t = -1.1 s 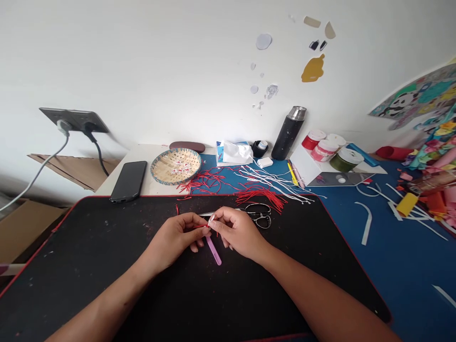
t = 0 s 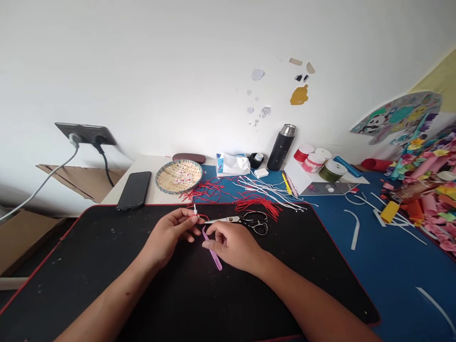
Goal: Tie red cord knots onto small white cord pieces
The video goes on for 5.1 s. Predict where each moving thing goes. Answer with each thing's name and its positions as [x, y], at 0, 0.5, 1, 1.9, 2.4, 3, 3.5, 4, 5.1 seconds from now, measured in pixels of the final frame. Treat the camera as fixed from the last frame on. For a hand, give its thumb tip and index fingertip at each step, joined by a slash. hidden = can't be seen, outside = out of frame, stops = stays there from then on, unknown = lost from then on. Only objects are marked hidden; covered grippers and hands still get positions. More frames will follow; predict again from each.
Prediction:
pink curved tweezers: [212, 252] [212, 247] [216, 240] [213, 236] [213, 221] [215, 223] [214, 222] [215, 224] [219, 244]
small white cord piece with red cord: [195, 212] [193, 210] [190, 209] [191, 209] [196, 211] [204, 218] stops
left hand: [201, 217]/[198, 218] [200, 215]/[199, 212] [198, 215]/[196, 214] [199, 214]/[196, 214] [202, 218]/[199, 216] [209, 225]/[207, 222] [209, 225]/[207, 223] [208, 225]/[208, 221] [212, 222]/[208, 220]
right hand: [203, 244]/[207, 238] [211, 244]/[207, 238] [209, 231]/[209, 226] [212, 228]/[205, 234] [214, 223]/[208, 228] [216, 223]/[209, 225] [216, 224]/[210, 225] [216, 226]/[212, 223] [208, 226]/[204, 240]

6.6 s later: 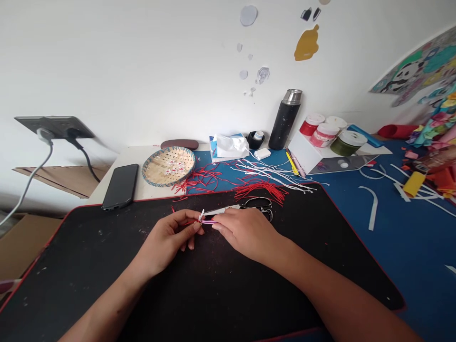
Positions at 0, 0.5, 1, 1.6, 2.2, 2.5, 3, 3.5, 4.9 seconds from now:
pink curved tweezers: [212, 223] [221, 209] [221, 210] [217, 214] [210, 216] [211, 215] [210, 215] [210, 216] [210, 220]
small white cord piece with red cord: [202, 217] [200, 212] [210, 228] [208, 231] [194, 212] [197, 213] [197, 213] [198, 215] [200, 216]
left hand: [205, 223]/[204, 222] [204, 223]/[200, 213] [207, 225]/[208, 212] [213, 236]/[210, 237] [200, 217]/[200, 216] [202, 220]/[202, 219] [203, 220]/[203, 218] [203, 221]/[203, 218] [206, 223]/[205, 220]
right hand: [215, 225]/[215, 225] [210, 215]/[213, 217] [209, 216]/[214, 222] [207, 220]/[208, 226] [209, 219]/[204, 223] [210, 219]/[207, 225] [211, 220]/[206, 224] [211, 219]/[205, 223] [213, 223]/[211, 227]

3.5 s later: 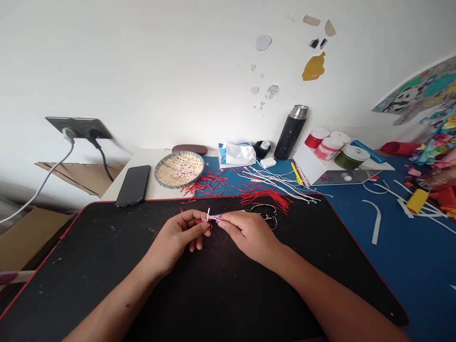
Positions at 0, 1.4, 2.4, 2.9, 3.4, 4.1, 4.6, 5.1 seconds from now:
pink curved tweezers: [219, 219] [218, 223] [218, 224] [218, 224] [218, 225] [220, 248] [217, 227] [218, 226]
right hand: [220, 222]/[214, 225] [221, 226]/[218, 229] [221, 226]/[222, 233] [220, 227]/[223, 236] [217, 226]/[220, 244] [209, 224]/[204, 242] [214, 230]/[218, 246] [218, 231]/[221, 237]

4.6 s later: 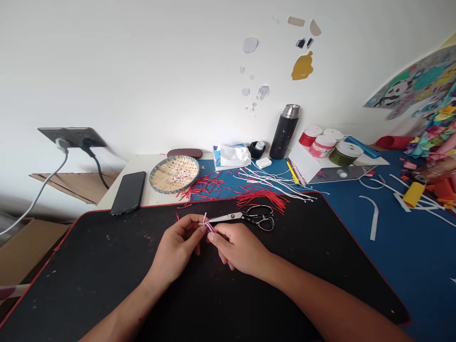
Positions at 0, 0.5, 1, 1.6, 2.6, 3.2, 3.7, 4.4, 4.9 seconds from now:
pink curved tweezers: [212, 231] [214, 230] [217, 257] [210, 231] [211, 228] [211, 230] [213, 228] stops
right hand: [210, 234]/[215, 251] [214, 235]/[218, 241] [204, 233]/[194, 253] [206, 236]/[204, 251] [214, 231]/[217, 238] stops

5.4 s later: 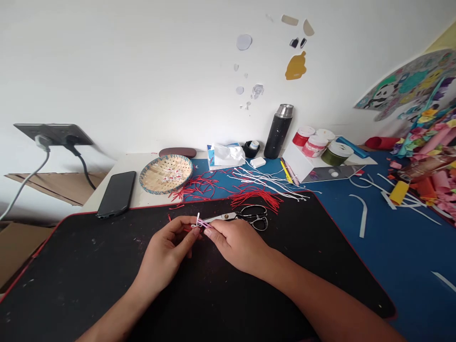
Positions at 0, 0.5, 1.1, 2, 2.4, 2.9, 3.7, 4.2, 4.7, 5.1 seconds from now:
pink curved tweezers: [207, 226] [206, 227] [208, 232] [206, 229] [208, 230] [207, 232] [209, 237] [211, 240] [211, 244] [205, 250]
small white cord piece with red cord: [197, 221] [198, 223] [199, 225] [198, 224] [199, 226] [197, 230] [195, 241] [197, 244] [198, 246] [195, 249]
left hand: [203, 227]/[202, 223] [202, 229]/[204, 223] [203, 231]/[205, 227] [200, 228]/[202, 224] [199, 233]/[205, 225] [198, 236]/[206, 219] [191, 250]/[210, 238] [192, 252]/[211, 241] [194, 254]/[212, 242] [194, 257]/[210, 250]
right hand: [207, 228]/[210, 240] [207, 231]/[208, 238] [206, 236]/[208, 239] [207, 233]/[210, 239] [209, 233]/[211, 237] [207, 235]/[213, 234] [213, 236]/[219, 234] [224, 236]/[223, 236] [215, 242]/[221, 240] [207, 251]/[215, 247]

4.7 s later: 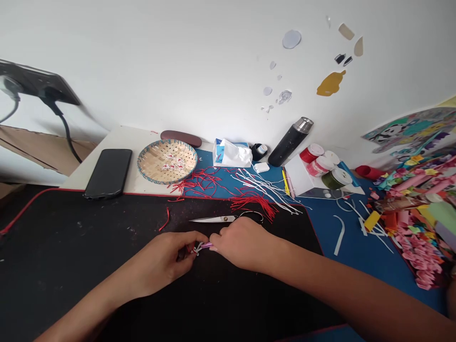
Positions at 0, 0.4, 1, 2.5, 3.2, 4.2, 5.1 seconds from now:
pink curved tweezers: [208, 245] [202, 251] [212, 245] [221, 228] stops
small white cord piece with red cord: [198, 248] [194, 251] [198, 251] [205, 240] [205, 244] [207, 245] [205, 241]
left hand: [194, 257]/[211, 245] [194, 260]/[209, 252] [198, 258]/[211, 249] [209, 242]/[202, 246] [208, 248]/[201, 251] [211, 249]/[205, 251] [208, 244]/[204, 246]
right hand: [213, 245]/[218, 241] [206, 254]/[212, 249] [212, 248]/[222, 244] [211, 236]/[214, 239] [211, 241]/[214, 242] [211, 235]/[216, 239] [210, 236]/[214, 239]

